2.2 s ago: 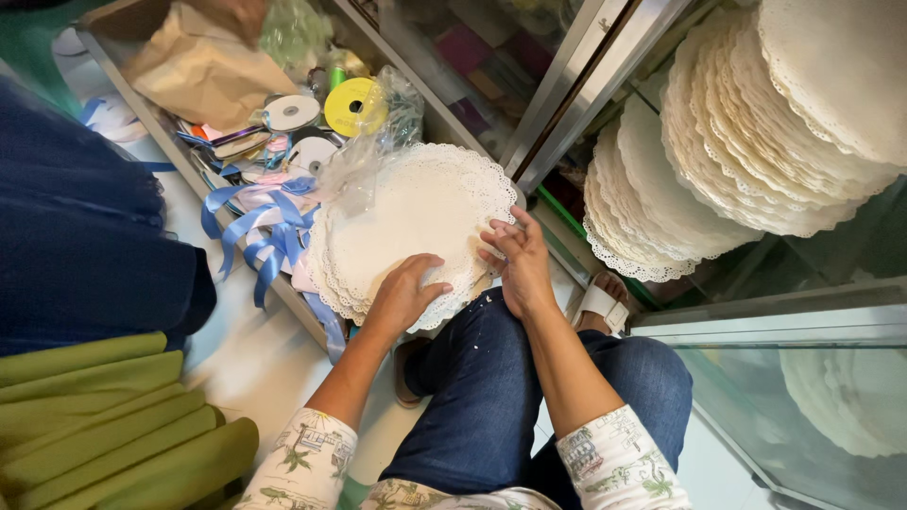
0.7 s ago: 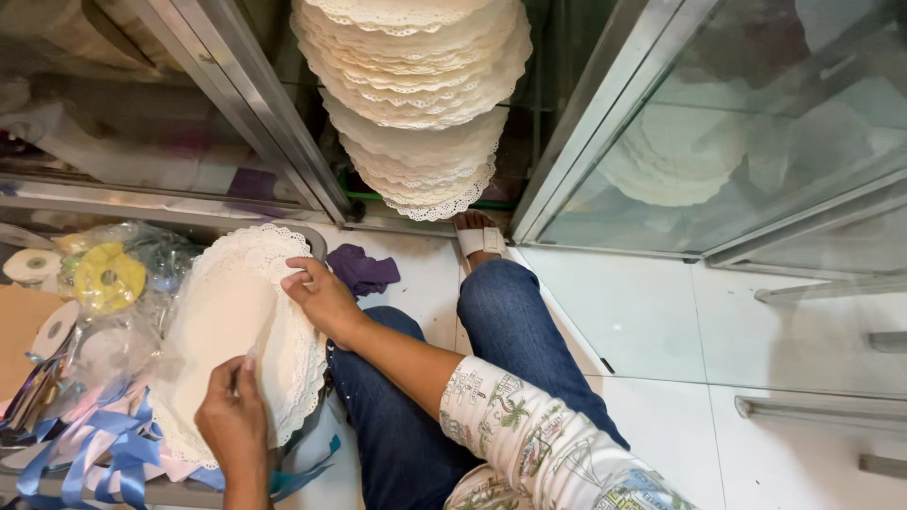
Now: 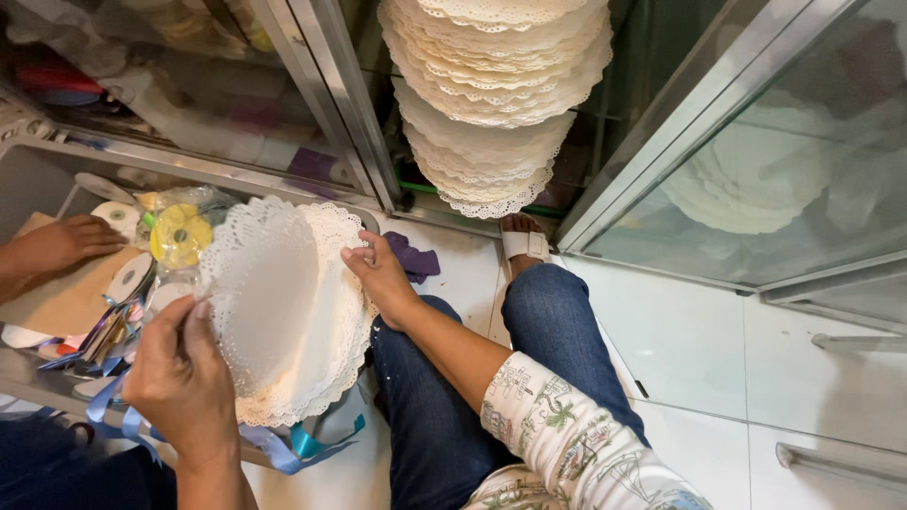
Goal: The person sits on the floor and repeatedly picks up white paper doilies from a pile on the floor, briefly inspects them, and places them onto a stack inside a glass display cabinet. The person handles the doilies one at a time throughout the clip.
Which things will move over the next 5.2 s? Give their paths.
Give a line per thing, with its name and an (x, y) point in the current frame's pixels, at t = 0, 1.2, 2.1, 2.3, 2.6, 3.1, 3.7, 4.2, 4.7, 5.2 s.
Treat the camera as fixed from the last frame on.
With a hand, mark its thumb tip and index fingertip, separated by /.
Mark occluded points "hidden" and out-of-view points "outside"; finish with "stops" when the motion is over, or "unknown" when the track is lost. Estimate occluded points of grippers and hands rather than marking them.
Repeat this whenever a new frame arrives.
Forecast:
white lace paper doily: (258, 297) (315, 149) outside outside outside stops
white lace paper doily: (326, 315) (326, 315) (326, 315) (326, 315) (326, 315) (326, 315) (326, 315) (210, 317) (151, 294) (258, 267)
left hand: (198, 303)/(188, 301) (218, 201)/(142, 158) (413, 103)/(368, 46) (387, 145)/(351, 98) (326, 216)/(301, 184) (324, 327)/(291, 301) (355, 321)/(322, 295) (329, 318)/(328, 313) (252, 298)/(249, 281) (232, 311)/(206, 301)
right hand: (346, 251)/(358, 235) (424, 131)/(411, 92) outside outside (564, 5)/outside (371, 250)/(367, 226) (351, 271)/(352, 249) (351, 271)/(350, 252) (349, 259)/(357, 246) (375, 251)/(382, 228)

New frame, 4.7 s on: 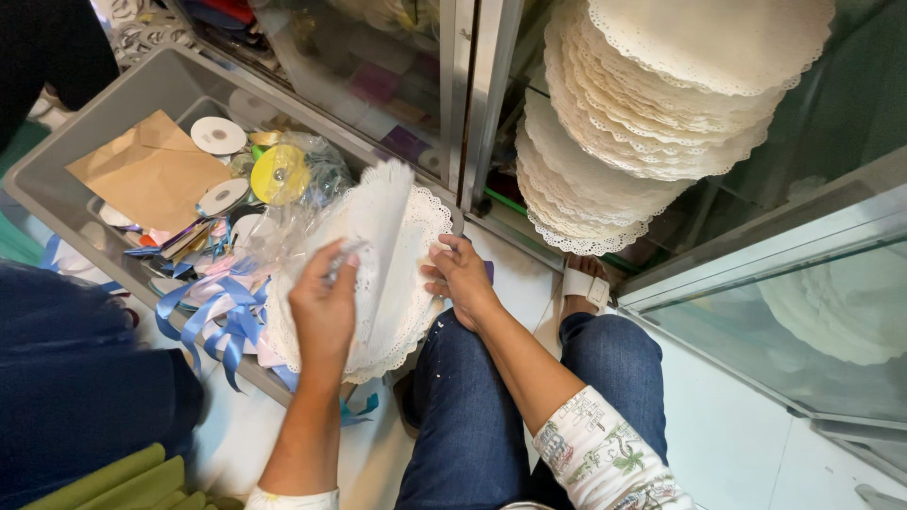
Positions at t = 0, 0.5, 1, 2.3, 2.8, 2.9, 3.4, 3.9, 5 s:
white lace paper doily: (361, 255) (387, 240) (489, 153) (687, 0) (698, 3) stops
left hand: (345, 260)/(347, 243) (314, 264)/(294, 247) (389, 198)/(365, 166) (600, 3)/outside (570, 49)/outside (524, 103)/(522, 55) (391, 309)/(382, 279) (407, 314)/(378, 281) (358, 316)/(364, 303)
right hand: (433, 251)/(440, 240) (461, 252)/(472, 231) (592, 178)/(605, 128) (773, 42)/(797, 0) (817, 75)/(873, 28) (770, 116)/(815, 73) (460, 247)/(470, 215) (433, 275)/(445, 246) (434, 269)/(439, 255)

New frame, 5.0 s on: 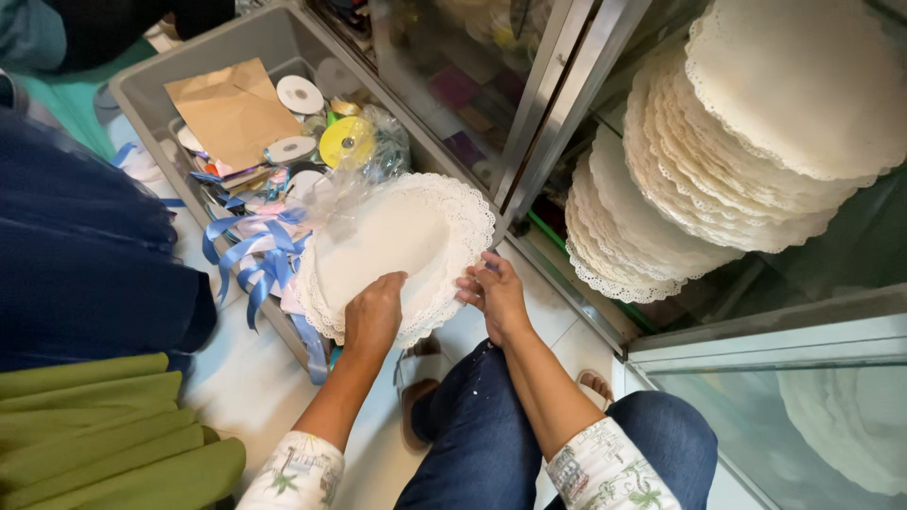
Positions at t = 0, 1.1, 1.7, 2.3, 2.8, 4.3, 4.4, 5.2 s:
white lace paper doily: (383, 252) (417, 233) (427, 251) (567, 189) (715, 131) (816, 113) stops
left hand: (397, 288)/(404, 279) (337, 224)/(332, 208) (346, 251)/(328, 224) (454, 190)/(430, 138) (591, 132)/(599, 94) (451, 243)/(448, 219) (425, 261)/(422, 239) (419, 290)/(408, 259)
right hand: (478, 266)/(484, 256) (478, 258)/(485, 245) (493, 280)/(509, 234) (636, 232)/(651, 188) (790, 185)/(806, 144) (768, 179)/(766, 164) (721, 194)/(718, 183) (469, 278)/(468, 268)

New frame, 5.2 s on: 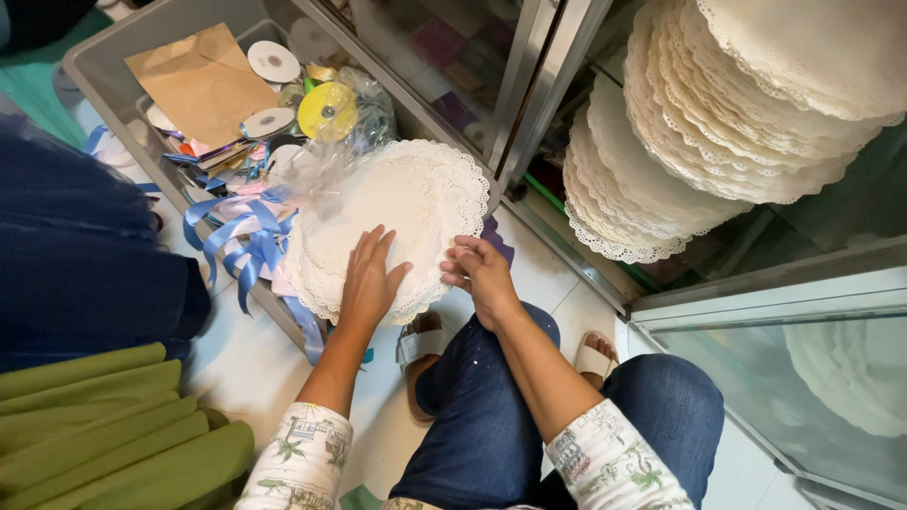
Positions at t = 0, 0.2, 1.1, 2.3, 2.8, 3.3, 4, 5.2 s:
white lace paper doily: (371, 234) (371, 234) (394, 230) (411, 236) stops
left hand: (407, 265)/(393, 233) (407, 262)/(391, 234) (399, 263)/(400, 263) (425, 272)/(424, 265) (438, 279)/(436, 266) (437, 274)/(436, 266) (434, 287)/(436, 269) (433, 291)/(437, 272)
right hand: (459, 249)/(457, 238) (465, 249)/(464, 238) (466, 249)/(461, 241) (457, 254)/(451, 246) (449, 264)/(442, 253) stops

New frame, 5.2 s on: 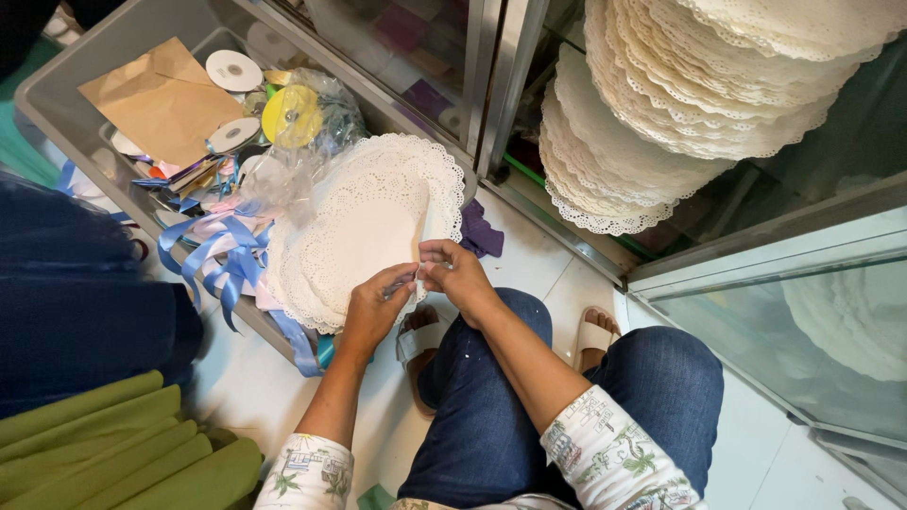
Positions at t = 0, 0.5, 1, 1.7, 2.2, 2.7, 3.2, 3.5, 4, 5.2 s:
left hand: (413, 287)/(415, 267) (413, 285)/(417, 267) (417, 270)/(418, 258) stops

